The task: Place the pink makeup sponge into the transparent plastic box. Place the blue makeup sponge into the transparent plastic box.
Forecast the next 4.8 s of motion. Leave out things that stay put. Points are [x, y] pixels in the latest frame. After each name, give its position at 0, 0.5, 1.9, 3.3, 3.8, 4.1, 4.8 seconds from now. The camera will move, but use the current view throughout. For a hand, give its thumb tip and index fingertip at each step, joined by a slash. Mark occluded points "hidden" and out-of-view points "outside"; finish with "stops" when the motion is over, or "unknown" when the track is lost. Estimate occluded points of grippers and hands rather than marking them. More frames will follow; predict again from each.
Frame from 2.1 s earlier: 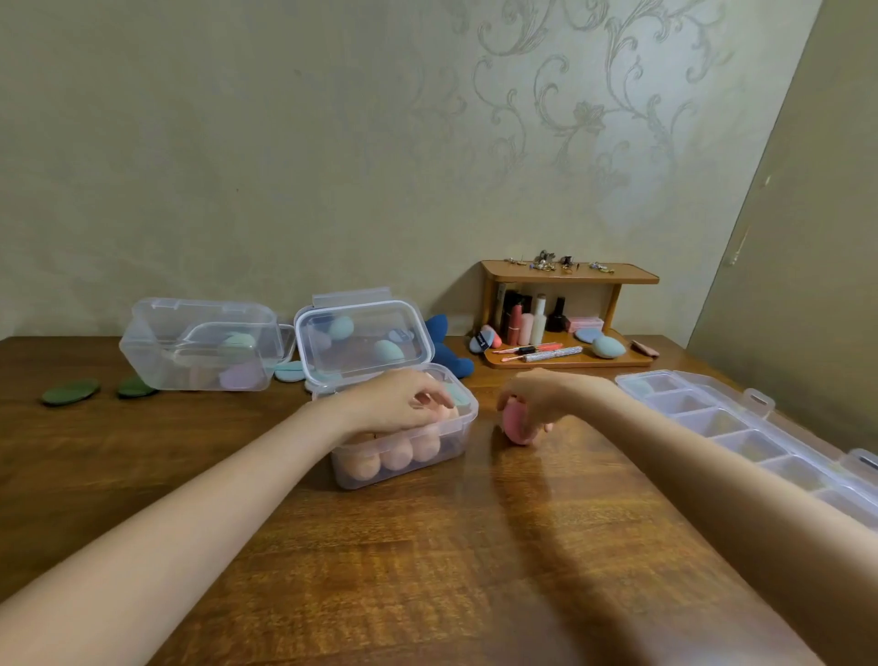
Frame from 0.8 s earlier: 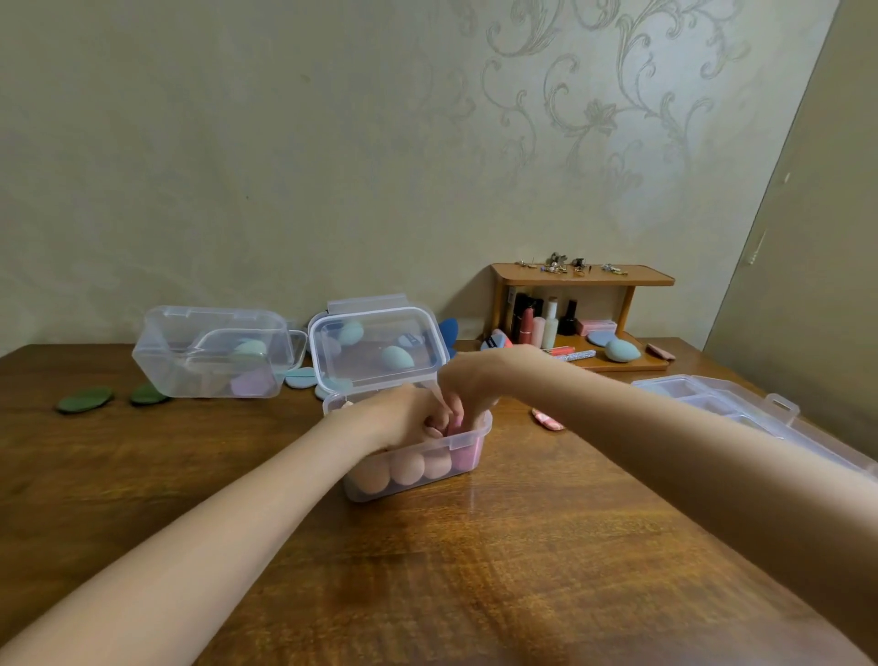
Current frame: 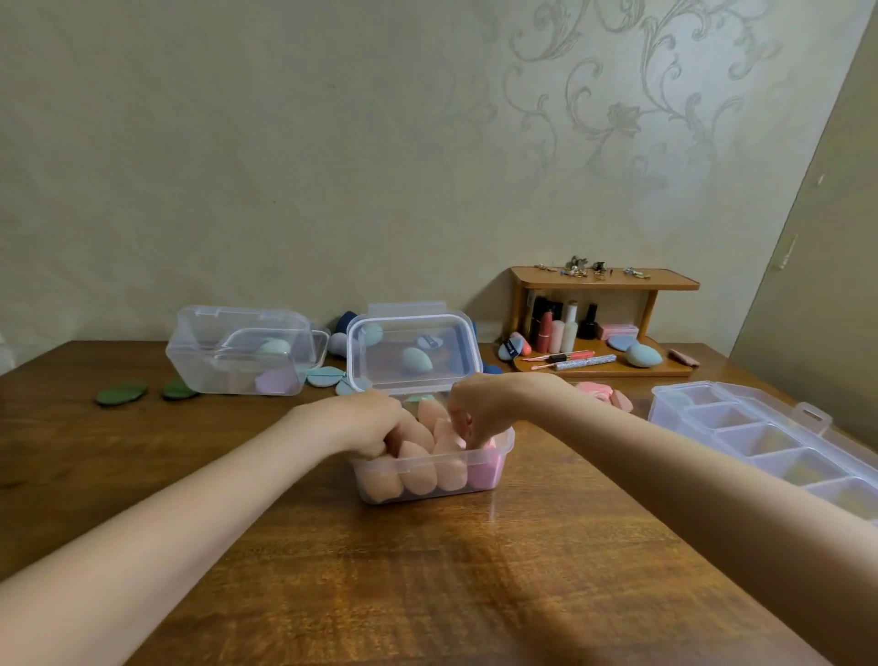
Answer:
clear lidded box of peach sponges: [428, 428] [426, 425] [317, 399] outside stops
clear plastic box with hinged lid: [243, 352] [243, 352] [243, 352] [271, 395] [298, 420] [291, 421] [323, 418]
mint teardrop makeup sponge: [273, 350] [273, 350] [273, 350] [273, 350] [273, 350] [263, 347] [268, 400]
left hand: [384, 445]/[402, 443] [351, 366]/[350, 361] [259, 434]/[244, 396] [200, 357]/[215, 330] [240, 419]/[240, 365] [246, 425]/[241, 369] [274, 420]/[264, 370]
right hand: [462, 442]/[456, 430] [474, 336]/[473, 331] [336, 420]/[350, 360] [332, 417]/[326, 397] [291, 392]/[287, 359] [264, 384]/[277, 339] [281, 415]/[282, 393]

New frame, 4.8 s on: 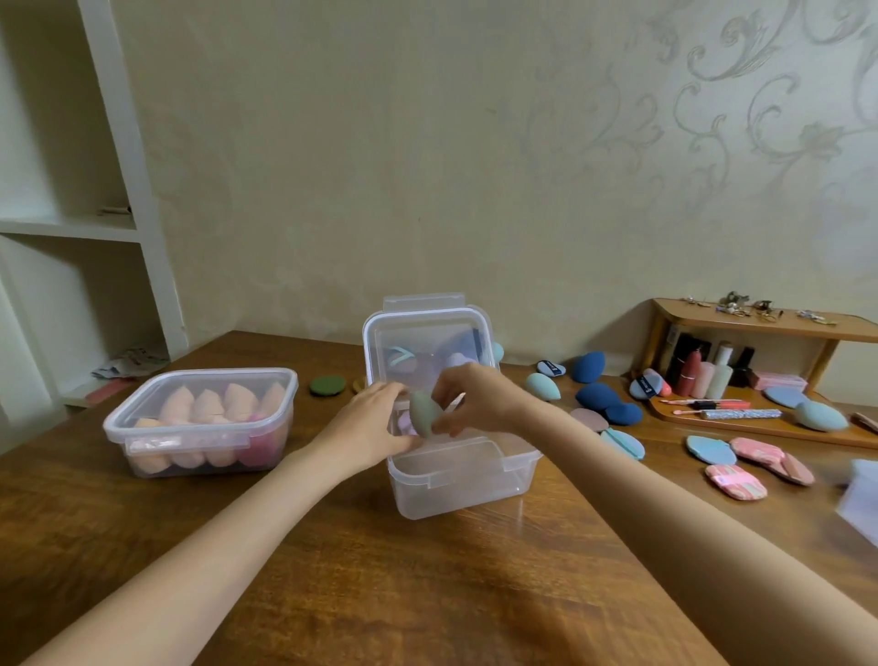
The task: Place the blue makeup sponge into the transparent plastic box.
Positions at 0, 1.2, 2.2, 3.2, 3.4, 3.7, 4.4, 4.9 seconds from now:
mint teardrop makeup sponge: [424, 412] [410, 459] [412, 449] [412, 459] [410, 457] [425, 462] [458, 466] [530, 465]
mint teardrop makeup sponge: [543, 387] hidden [442, 439] [442, 438] [441, 438] [458, 445] [500, 460] [551, 459]
mint teardrop makeup sponge: [495, 353] [495, 353] [495, 353] [520, 325] [525, 320] [492, 437] [530, 459] [584, 457]
left hand: [426, 432]/[415, 381] [414, 429]/[423, 387] [437, 415]/[432, 392] [449, 430]/[436, 386] [450, 431]/[438, 387] [469, 441]/[457, 401] [512, 447]/[543, 421] [560, 451]/[590, 439]
right hand: [433, 428]/[432, 406] [523, 382]/[537, 398] [441, 435]/[445, 418] [494, 372]/[492, 351] [514, 327]/[528, 316] [493, 450]/[500, 428] [561, 436]/[547, 429] [732, 406]/[715, 402]

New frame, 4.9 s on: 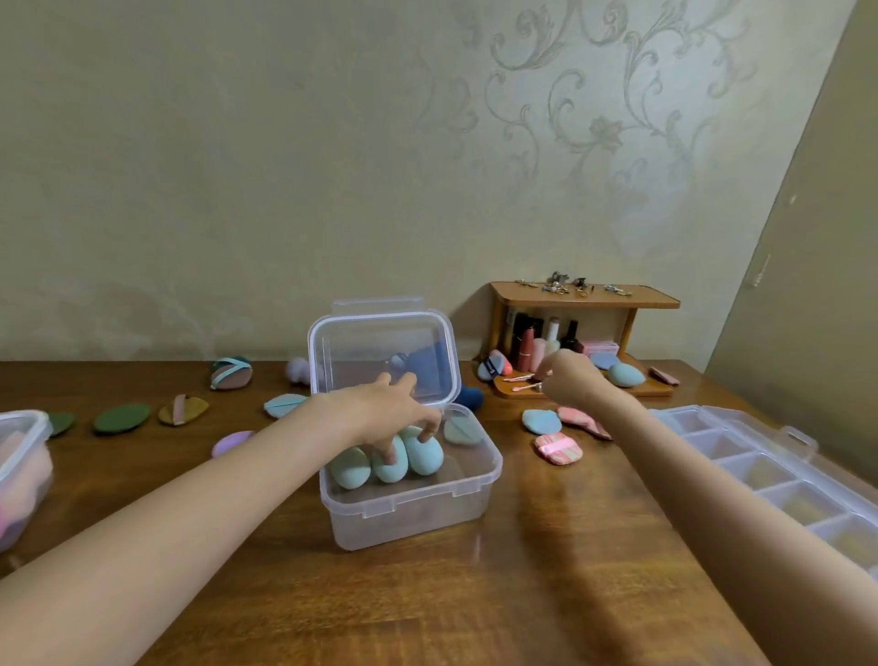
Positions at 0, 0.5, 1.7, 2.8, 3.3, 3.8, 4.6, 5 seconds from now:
mint teardrop makeup sponge: [390, 461] [471, 427] [435, 476] [248, 458] stops
mint teardrop makeup sponge: [424, 452] [486, 431] [459, 462] [473, 466] [481, 463] [303, 461] stops
pale green teardrop makeup sponge: [626, 375] hidden [497, 425] [341, 446] stops
light blue teardrop makeup sponge: [659, 422] [659, 422] [659, 422] hidden [599, 341] [432, 413] [275, 507] [231, 478]
left hand: [395, 452]/[425, 434] [454, 439]/[478, 423] [426, 451]/[461, 422] [443, 438]/[486, 432] [449, 435]/[492, 430] [385, 458]/[428, 402] [275, 458]/[315, 432] [245, 487]/[278, 439]
right hand: [553, 379]/[541, 377] [628, 383]/[626, 372] [485, 417]/[475, 407] [629, 417]/[643, 410] [587, 365]/[593, 342] [425, 429]/[419, 420] [282, 508]/[277, 495] [235, 498]/[265, 498]

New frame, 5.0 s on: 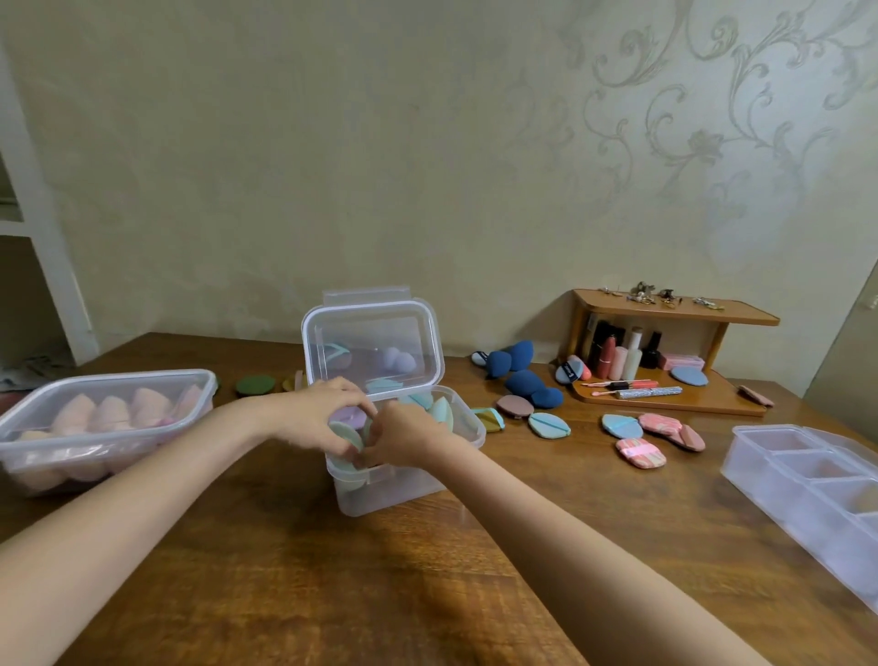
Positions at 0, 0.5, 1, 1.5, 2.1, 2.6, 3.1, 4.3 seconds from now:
light blue teardrop makeup sponge: [346, 441] [343, 462] [362, 452] [358, 453] [355, 439] [362, 448] [372, 449] hidden
dark blue makeup sponge: [523, 383] [515, 382] [508, 381] [415, 400] [385, 433] [396, 435] stops
dark blue makeup sponge: [498, 364] [498, 364] [498, 364] [498, 364] [498, 364] [494, 364] [491, 364] [426, 423]
left hand: [360, 449]/[384, 413] [353, 454]/[374, 401] [379, 444]/[399, 411] [373, 447]/[403, 399] [375, 442]/[405, 397] [404, 435]/[401, 403] [405, 435]/[404, 403] [396, 428]/[436, 389]
right hand: [350, 456]/[374, 460] [395, 397]/[390, 411] [511, 387]/[505, 376] [415, 394]/[411, 389] [371, 448]/[399, 443] [458, 381]/[433, 378] [501, 373]/[492, 354] [440, 427]/[429, 415]

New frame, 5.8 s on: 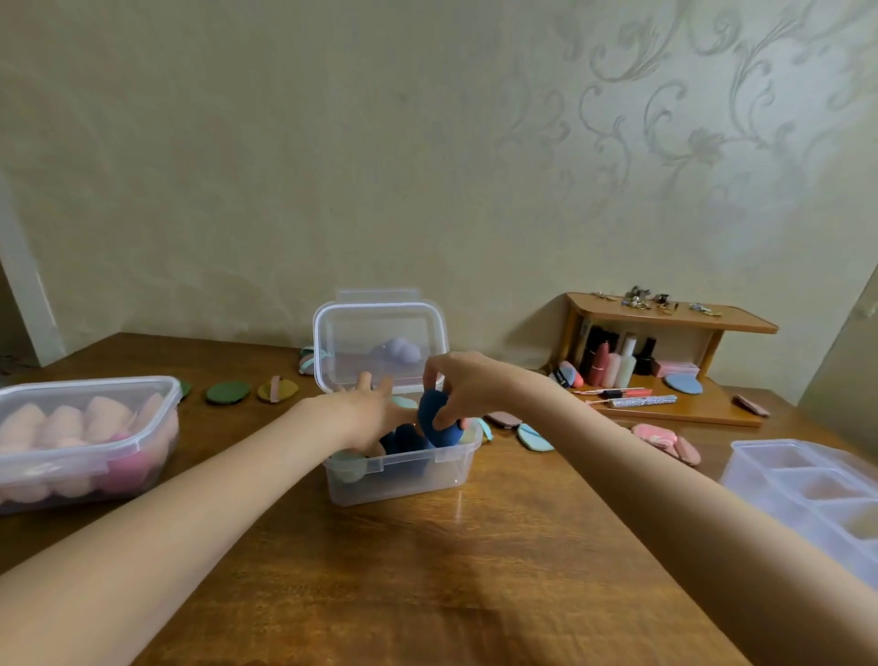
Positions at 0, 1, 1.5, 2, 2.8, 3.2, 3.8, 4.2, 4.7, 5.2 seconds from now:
clear plastic box with hinged lid: [395, 423] [395, 423] [395, 423] [395, 423] [365, 413] [431, 430] stops
light blue teardrop makeup sponge: [348, 466] [348, 466] [348, 466] hidden hidden [296, 442] [337, 447] [384, 460] hidden hidden
dark blue makeup sponge: [409, 439] [416, 442] [416, 442] hidden hidden [456, 451] stops
dark blue makeup sponge: [439, 417] [448, 433] stops
dark blue makeup sponge: hidden hidden [534, 398] [360, 437] [329, 474] [388, 495] stops
lavender gourd-shaped makeup sponge: [402, 350] [402, 350] [402, 350] [402, 350] [402, 350] [402, 350] [435, 297] [411, 442] [422, 440] [413, 471]
left hand: [372, 435]/[425, 413] [373, 429]/[437, 412] [379, 434]/[438, 414] [348, 433]/[388, 385] [336, 432]/[343, 431] [307, 427]/[316, 416] [347, 432]/[362, 423] [402, 448]/[418, 431] [389, 431]/[417, 411] [397, 426]/[415, 402]
right hand: [437, 421]/[426, 390] [442, 411]/[442, 395] [540, 398]/[529, 378] [365, 429]/[364, 432] [334, 454]/[344, 457] [425, 337]/[420, 338] [428, 308]/[443, 295] [420, 432]/[404, 446] [417, 435]/[404, 438] [409, 458]/[402, 448]

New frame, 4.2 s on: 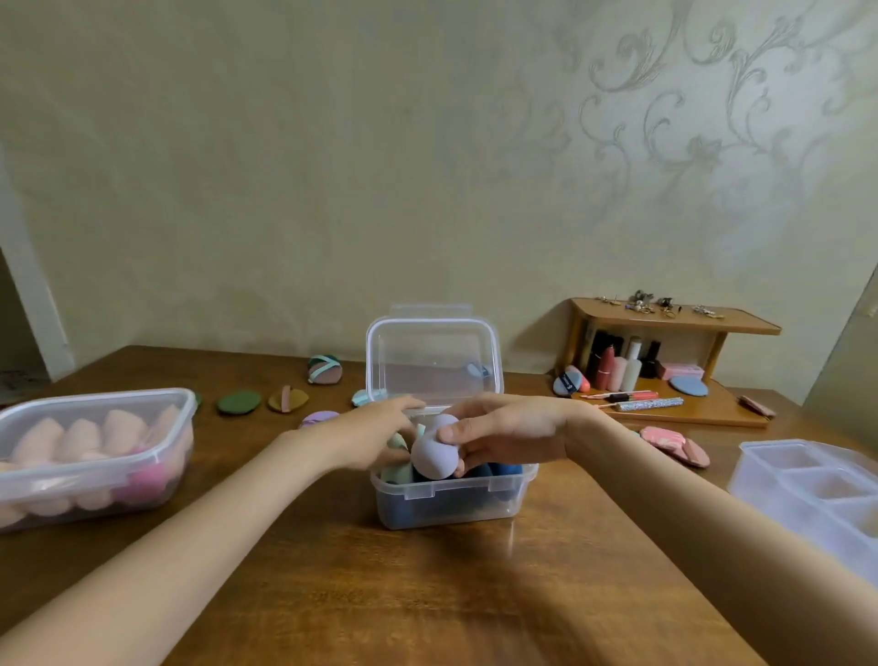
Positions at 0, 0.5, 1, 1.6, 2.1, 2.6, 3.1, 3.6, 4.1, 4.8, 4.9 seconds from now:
clear plastic box with hinged lid: [446, 439] [446, 439] [446, 439] [446, 439] [446, 439] [446, 439] [446, 439] [436, 432] [429, 437] [429, 431] [427, 428]
dark blue makeup sponge: [400, 452] [400, 452] [400, 452] [400, 452] [400, 452] [442, 442] hidden hidden hidden hidden hidden
dark blue makeup sponge: [506, 471] [506, 471] [506, 471] [506, 471] [506, 471] [501, 447] [495, 438] [490, 431] [481, 445] stops
lavender gourd-shaped makeup sponge: [435, 449] [442, 446] [431, 477] [431, 483] [450, 488] stops
left hand: [415, 454]/[430, 437] [401, 438]/[428, 417] [409, 433]/[426, 409] [415, 452]/[426, 427] [429, 446]/[428, 421] [468, 453]/[459, 424] [457, 451]/[464, 437] [467, 457]/[466, 415] [448, 465]/[468, 441] [460, 453]/[450, 448] [453, 442]/[447, 434]
right hand: [435, 439]/[419, 452] [431, 441]/[418, 444] [422, 464]/[413, 455] [420, 463]/[419, 469] [458, 394]/[460, 396] [488, 450]/[469, 432] [464, 468]/[460, 442] [477, 445]/[459, 420] [474, 455]/[459, 391] [464, 334]/[473, 309] [471, 336]/[463, 315]

